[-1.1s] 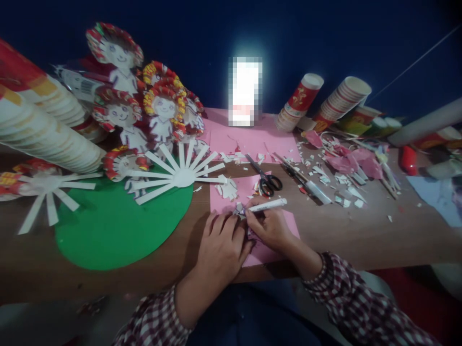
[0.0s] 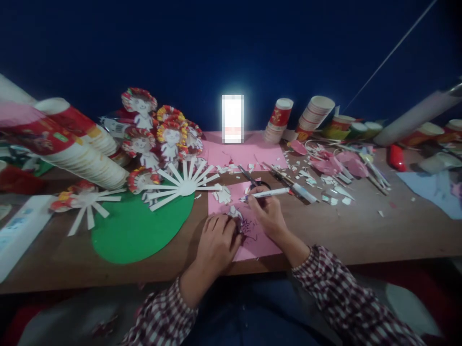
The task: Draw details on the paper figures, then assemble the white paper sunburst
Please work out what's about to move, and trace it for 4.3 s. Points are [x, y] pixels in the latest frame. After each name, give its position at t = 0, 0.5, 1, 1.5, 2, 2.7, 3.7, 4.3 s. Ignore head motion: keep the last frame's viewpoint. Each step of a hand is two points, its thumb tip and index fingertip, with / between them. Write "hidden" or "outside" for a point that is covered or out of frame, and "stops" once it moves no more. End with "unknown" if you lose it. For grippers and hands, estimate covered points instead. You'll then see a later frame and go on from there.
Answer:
white marker pen: [269, 193] [272, 195] [257, 200] [256, 197] [255, 202] [253, 203] stops
small white paper figure: [235, 213] [231, 218] [231, 218] [231, 218] [231, 218] [233, 221] hidden [171, 142]
left hand: [239, 233]/[237, 222] [216, 220]/[220, 213] [212, 220]/[215, 213] [214, 217]/[217, 217] [221, 211]/[214, 227] [227, 218]/[221, 224] unknown
right hand: [249, 197]/[250, 199] [257, 193]/[255, 188] [255, 198]/[251, 184] [257, 196]/[253, 181] [253, 203]/[245, 192] [250, 202]/[243, 192] stops

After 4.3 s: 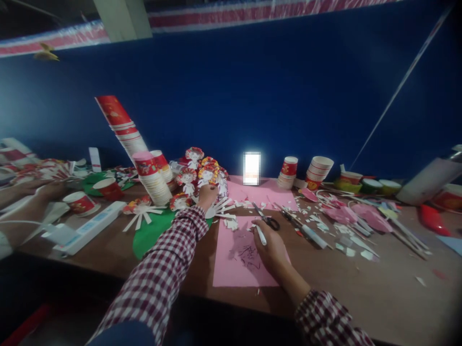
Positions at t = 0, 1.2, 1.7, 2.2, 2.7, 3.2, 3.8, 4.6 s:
white marker pen: [260, 234] [259, 233] [274, 227] [293, 248] [288, 245] [289, 245] [289, 245] [319, 233]
right hand: [257, 232]/[252, 224] [257, 231]/[252, 221] [271, 221]/[267, 214] [294, 245]/[286, 229] [290, 238]/[281, 230] [293, 236]/[283, 225] [295, 237]/[282, 225] [320, 225]/[307, 212]

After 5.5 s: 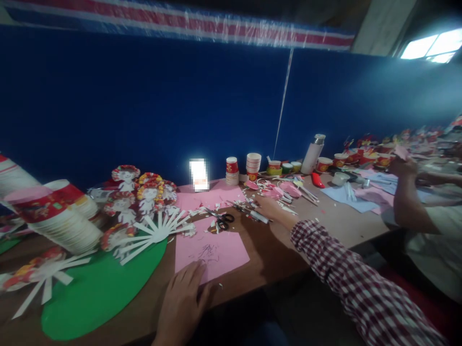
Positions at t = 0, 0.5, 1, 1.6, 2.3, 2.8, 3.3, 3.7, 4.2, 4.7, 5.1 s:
blue and white pen: [249, 205] [251, 203] [245, 238] [280, 207] [270, 210] [272, 207] [266, 220] [272, 223] [280, 221] [282, 222] [282, 225]
thin wooden stick: hidden hidden hidden hidden [252, 213] [252, 213] [250, 213] [257, 214] [267, 212] stops
white tube-shaped craft tool: [259, 217] [259, 217] [259, 217] [259, 217] [263, 209] [267, 210] [270, 211] stops
right hand: [257, 207]/[255, 204] [253, 205]/[252, 200] [248, 241]/[244, 240] [277, 207]/[278, 208] [265, 213]/[269, 211] [271, 210]/[274, 207] [265, 221]/[267, 220] [272, 224]/[273, 225] [280, 223]/[282, 225] [277, 222]/[280, 221] [276, 226]/[278, 224]

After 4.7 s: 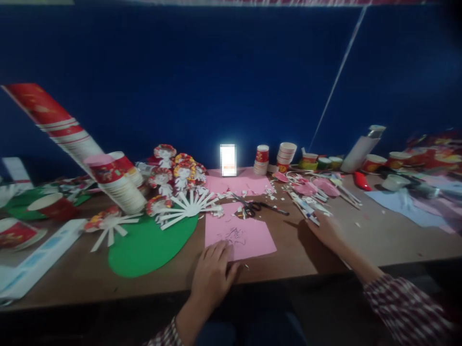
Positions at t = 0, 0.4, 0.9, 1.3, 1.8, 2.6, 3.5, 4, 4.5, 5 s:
blue and white pen: [313, 219] [312, 222] [311, 222] [310, 222] [310, 222] [310, 222] [282, 228] [251, 245] [249, 246] [252, 252]
left hand: [236, 262]/[232, 245] [234, 263]/[234, 247] [215, 231]/[217, 226] [201, 210]/[206, 206] [198, 205]/[200, 206] [208, 204]/[212, 207] [217, 217]/[218, 216] [228, 230]/[229, 227] [236, 236]/[234, 235] [242, 240]/[239, 239]
right hand: [307, 218]/[310, 218] [306, 222]/[307, 220] [306, 223]/[308, 221] [306, 223]/[307, 221] [305, 223]/[306, 221] [306, 223]/[307, 223] [281, 231]/[274, 225] [258, 255]/[252, 244] [257, 257]/[251, 247] [257, 261]/[254, 255]

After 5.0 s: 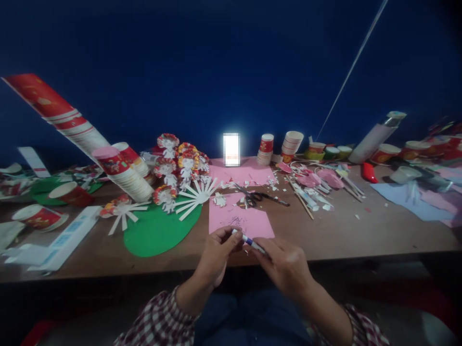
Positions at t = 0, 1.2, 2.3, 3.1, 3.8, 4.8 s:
blue and white pen: [251, 243] [286, 192] stops
white paper sunburst: [201, 197] [201, 197] [195, 199] [182, 197] [210, 213] [217, 227]
left hand: [242, 232]/[240, 230] [219, 227]/[219, 220] [203, 209]/[202, 198] [181, 184]/[179, 184] [198, 204]/[203, 195] [233, 237]/[235, 225]
right hand: [255, 250]/[253, 244] [288, 196]/[285, 191] [207, 184]/[208, 187] [215, 191]/[213, 193] [236, 195]/[225, 201] unknown

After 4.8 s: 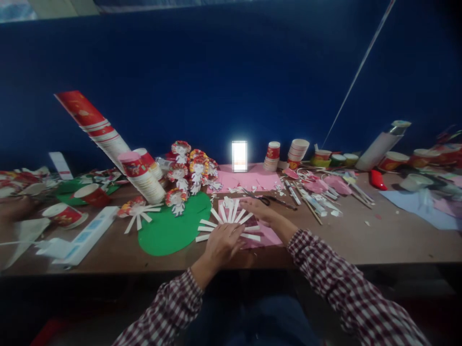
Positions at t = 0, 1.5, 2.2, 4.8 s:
white paper sunburst: [228, 227] [233, 233] [240, 231] [241, 230]
small bunch of white paper cutouts: [229, 204] [229, 204] [228, 203] [214, 187]
left hand: [242, 239]/[245, 227] [221, 219]/[220, 223] [224, 197]/[224, 197] [208, 182]/[206, 181]

